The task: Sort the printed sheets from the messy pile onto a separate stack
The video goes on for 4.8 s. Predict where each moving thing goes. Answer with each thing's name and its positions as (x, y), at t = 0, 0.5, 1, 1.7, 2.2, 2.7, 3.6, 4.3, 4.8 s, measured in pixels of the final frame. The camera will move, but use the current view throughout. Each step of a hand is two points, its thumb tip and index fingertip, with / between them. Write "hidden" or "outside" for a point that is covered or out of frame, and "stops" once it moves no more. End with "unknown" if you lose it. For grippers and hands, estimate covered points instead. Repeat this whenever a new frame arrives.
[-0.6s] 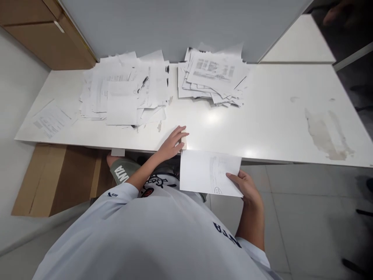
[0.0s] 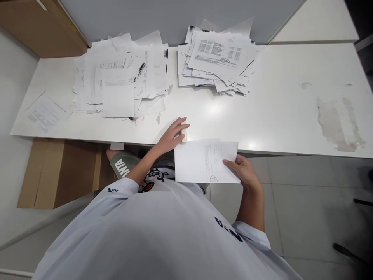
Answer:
white printed sheet with a circled mark: (207, 162) (207, 158) (210, 160) (224, 59) (201, 58) stops
white sheet with faint print: (118, 93) (118, 93) (118, 93) (118, 93) (112, 89) (121, 89) (120, 113) (126, 104) (122, 102)
left hand: (187, 134)/(192, 127) (187, 134)/(195, 128) (189, 135)/(195, 128) (108, 96)/(93, 89) (105, 87)/(96, 88) (108, 89)/(95, 83) (105, 113)/(109, 112) (87, 108)/(77, 105) (116, 108)/(108, 101)
right hand: (223, 159)/(221, 157) (223, 157)/(223, 155) (226, 157)/(227, 157) (248, 54)/(265, 48) (251, 142)/(267, 137) (211, 160)/(217, 153) (119, 132)/(118, 120) (125, 128)/(122, 122) (140, 117)/(140, 109)

